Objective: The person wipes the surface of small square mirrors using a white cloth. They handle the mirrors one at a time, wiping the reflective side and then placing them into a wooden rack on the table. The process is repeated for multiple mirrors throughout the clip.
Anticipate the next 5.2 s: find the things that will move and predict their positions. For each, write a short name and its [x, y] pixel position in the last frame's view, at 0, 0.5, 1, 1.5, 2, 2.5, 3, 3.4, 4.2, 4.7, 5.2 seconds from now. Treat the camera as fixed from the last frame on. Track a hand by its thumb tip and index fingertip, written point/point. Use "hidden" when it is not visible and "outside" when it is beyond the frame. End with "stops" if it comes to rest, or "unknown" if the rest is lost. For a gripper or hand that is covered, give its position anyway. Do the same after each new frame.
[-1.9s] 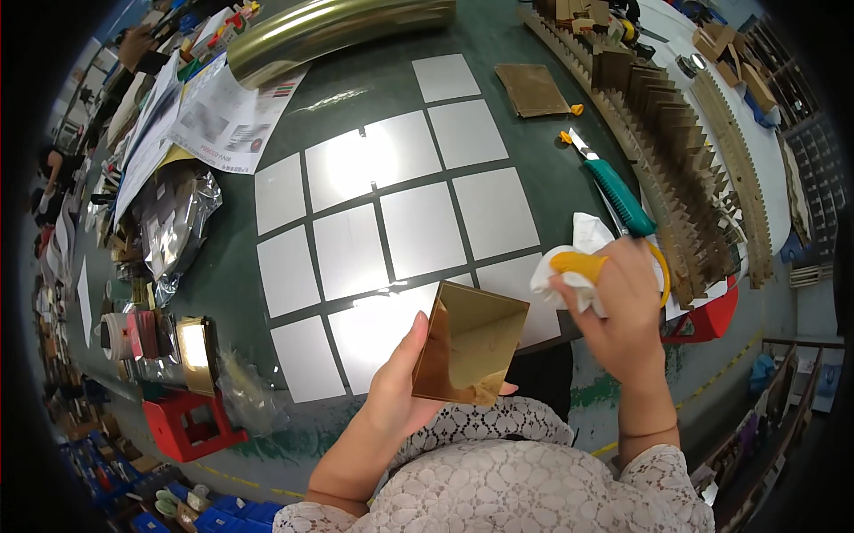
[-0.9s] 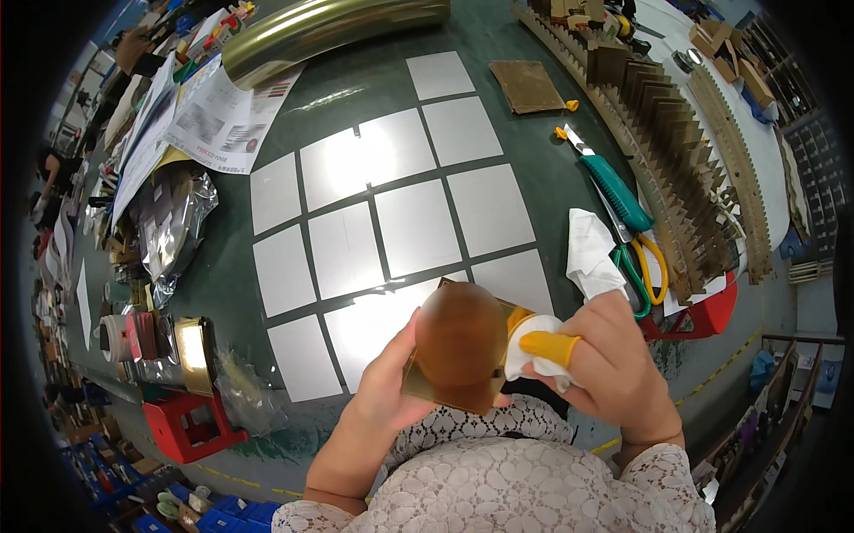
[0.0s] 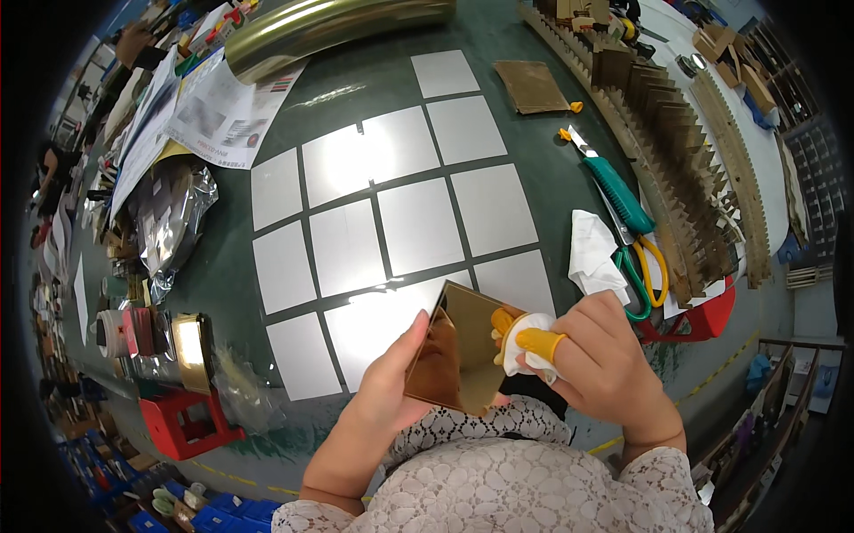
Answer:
gold square mirror: [460, 348] [467, 347] [471, 349] [468, 343] [468, 345] [469, 341] [477, 361] [470, 350] [451, 326] [441, 326] [462, 336]
white wiping cloth: [528, 345] [531, 344] [542, 264] [562, 259] [561, 263] [563, 265] [487, 305] [498, 307] [569, 277] [584, 215] [588, 211]
left hand: [423, 307]/[484, 308] [427, 306]/[488, 306] [424, 306]/[491, 302] [416, 302]/[491, 300] [418, 304]/[489, 296] [421, 303]/[491, 298] [441, 308]/[498, 303] [433, 304]/[493, 302] [395, 287]/[470, 280] [382, 290]/[468, 279] [413, 306]/[482, 286]
right hand: [549, 368]/[555, 354] [539, 368]/[544, 348] [537, 270]/[572, 271] [555, 260]/[590, 262] [557, 267]/[588, 264] [554, 267]/[587, 269] [490, 322]/[512, 298] [510, 326]/[527, 309] [570, 287]/[596, 281] [598, 233]/[609, 214] [493, 389]/[514, 269]

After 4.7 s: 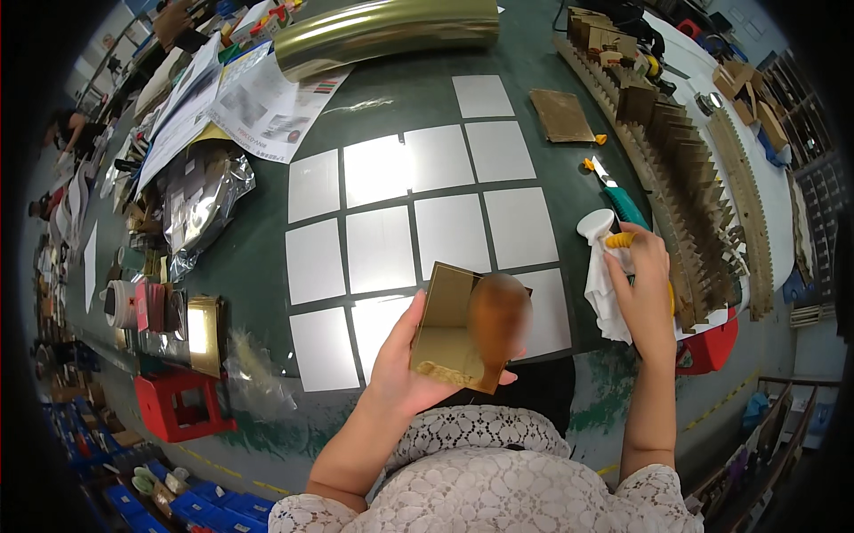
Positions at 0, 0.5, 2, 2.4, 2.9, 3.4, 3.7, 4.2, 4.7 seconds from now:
gold square mirror: [468, 328] [486, 336] [637, 107] [640, 108] [631, 98] stops
gold square mirror: [562, 116] [562, 116] [562, 116] [562, 116] [560, 119] [564, 117] [483, 226] [483, 333] [493, 338]
left hand: [414, 290]/[494, 288] [445, 306]/[508, 295] [399, 312]/[431, 268] [408, 315]/[437, 273] [418, 324]/[443, 281] [441, 332]/[465, 292] [436, 290]/[476, 264] [474, 340]/[493, 327] [488, 349]/[504, 335]
right hand: [613, 258]/[625, 241] [511, 390]/[543, 277] [610, 85]/[643, 68] [616, 88]/[650, 70] [579, 146]/[571, 117] [604, 135]/[594, 116] [541, 266]/[520, 232] [551, 299]/[568, 236] [535, 301]/[537, 270]

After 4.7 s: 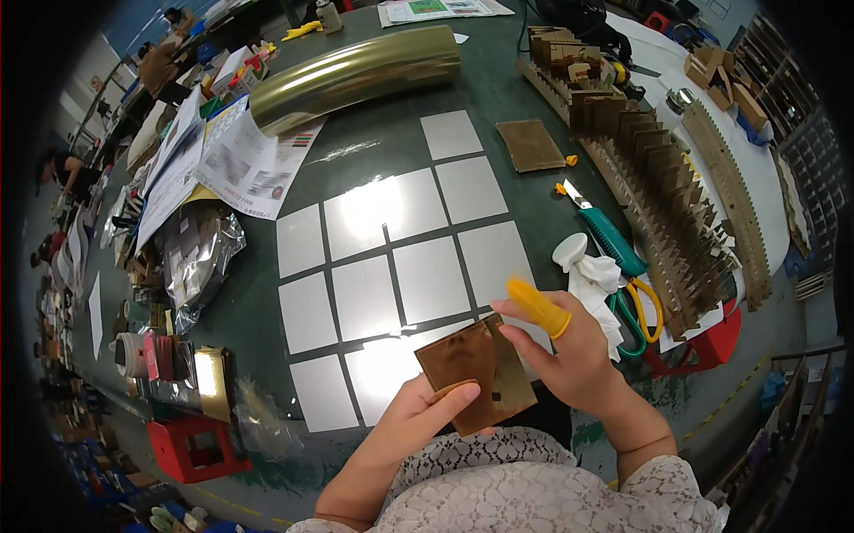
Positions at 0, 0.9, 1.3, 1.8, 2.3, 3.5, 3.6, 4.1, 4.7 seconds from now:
gold square mirror: [476, 373] [470, 367] [465, 357] [456, 359] [442, 365] [206, 425] [206, 438] [251, 405] [435, 386]
clear protective film: hidden [464, 354] [467, 367] [461, 382] [437, 400] [284, 404] [284, 404] hidden hidden
left hand: [471, 384]/[488, 368] [456, 372]/[475, 358] [450, 368]/[470, 357] [394, 360]/[463, 325] [372, 331]/[443, 305] [178, 456]/[166, 410] [178, 467]/[164, 426] [196, 426]/[207, 379] [366, 359]/[454, 354]
right hand: [511, 336]/[509, 308] [491, 379]/[493, 363] [489, 396]/[487, 393] [478, 420]/[481, 402] [458, 429]/[460, 412] [279, 418]/[275, 389] [266, 397]/[268, 368] [315, 416]/[296, 382] [572, 269]/[590, 251]

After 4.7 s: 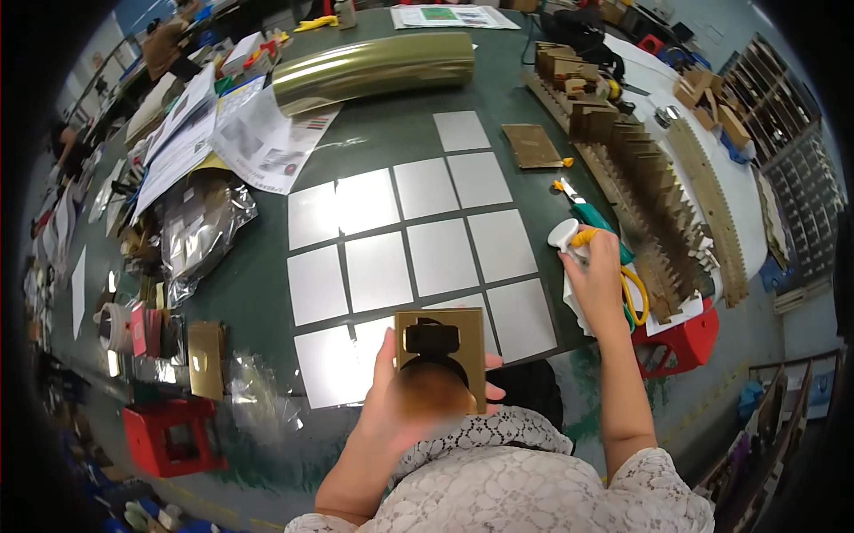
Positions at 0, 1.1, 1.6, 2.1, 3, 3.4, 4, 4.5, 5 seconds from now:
gold square mirror: [440, 361] [463, 361] [463, 363] [455, 356] [442, 357] [443, 355] [455, 356] [449, 352] [459, 356]
white wiping cloth: [570, 241] [497, 364] [511, 329] [560, 298] [553, 307] [540, 321] [506, 315] [557, 299] [522, 309]
left hand: [382, 324]/[466, 322] [415, 331]/[472, 326] [416, 330]/[477, 325] [398, 316]/[473, 309] [378, 318]/[471, 309] [380, 318]/[465, 309] [402, 321]/[470, 317] [389, 314]/[472, 309] [404, 318]/[480, 318]
right hand: [567, 254]/[583, 238] [504, 379]/[517, 360] [521, 350]/[534, 333] [556, 303]/[574, 297] [548, 318]/[564, 301] [538, 336]/[549, 313] [515, 338]/[533, 323] [558, 305]/[578, 304] [530, 323]/[552, 320]

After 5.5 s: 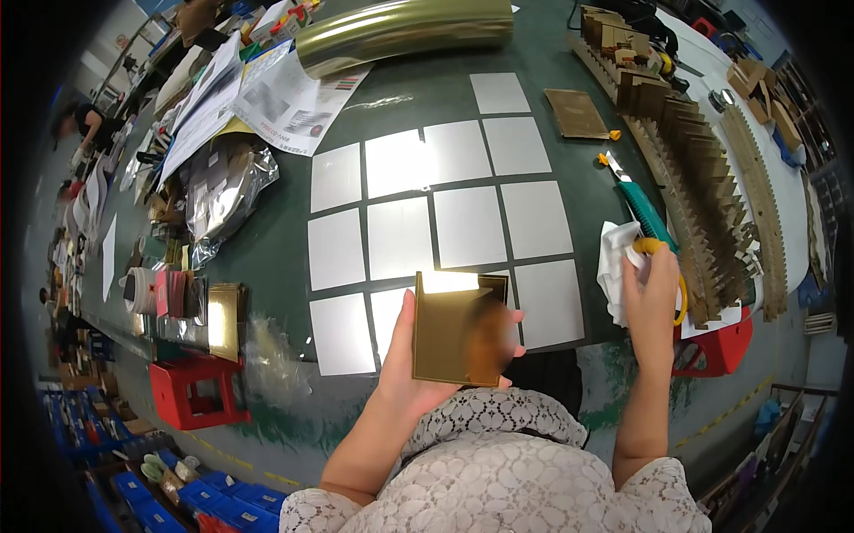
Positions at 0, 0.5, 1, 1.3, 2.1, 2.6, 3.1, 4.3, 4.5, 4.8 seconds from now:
gold square mirror: [460, 328] [466, 330] [461, 328] [455, 327] [478, 342] [472, 338] [466, 334] [464, 325] stops
white wiping cloth: [624, 247] [625, 250] [625, 250] [624, 254] [534, 311] [514, 321] [516, 341] [624, 250] stops
left hand: [400, 286]/[491, 284] [408, 288]/[496, 285] [403, 289]/[491, 287] [399, 294]/[488, 296] [423, 307]/[500, 310] [419, 301]/[495, 301] [407, 299]/[489, 301] [395, 289]/[496, 291] [394, 290]/[489, 288] [398, 292]/[489, 288]
right hand: [629, 261]/[643, 255] [576, 319]/[588, 293] [579, 308]/[597, 294] [622, 260]/[643, 253] [532, 319]/[555, 303] [518, 333]/[549, 332] [522, 354]/[547, 348] [596, 306]/[631, 252] [538, 352]/[577, 270] [510, 390]/[545, 280]

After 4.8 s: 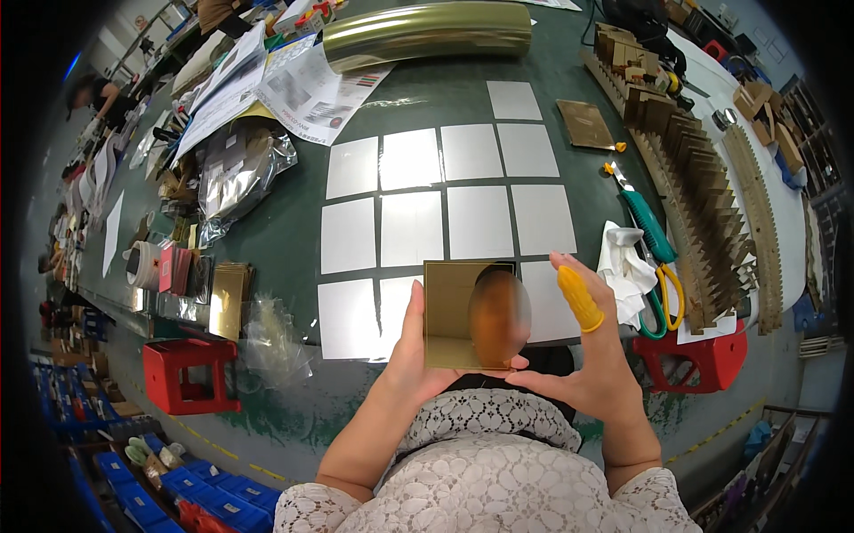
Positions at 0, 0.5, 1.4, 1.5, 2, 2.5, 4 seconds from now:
gold square mirror: [470, 314] [473, 308] [521, 311] [526, 302] [477, 289] [453, 266] [657, 54]
left hand: [410, 277]/[497, 281] [417, 273]/[499, 272] [460, 293]/[509, 287] [485, 328]/[503, 289] [440, 306]/[488, 227] [381, 249]/[488, 237] [382, 285]/[371, 225]
right hand: [514, 378]/[554, 269] [505, 387]/[544, 269] [530, 372]/[585, 269] [531, 364]/[592, 263] [511, 378]/[559, 267] [554, 319]/[581, 249] [635, 47]/[663, 39]

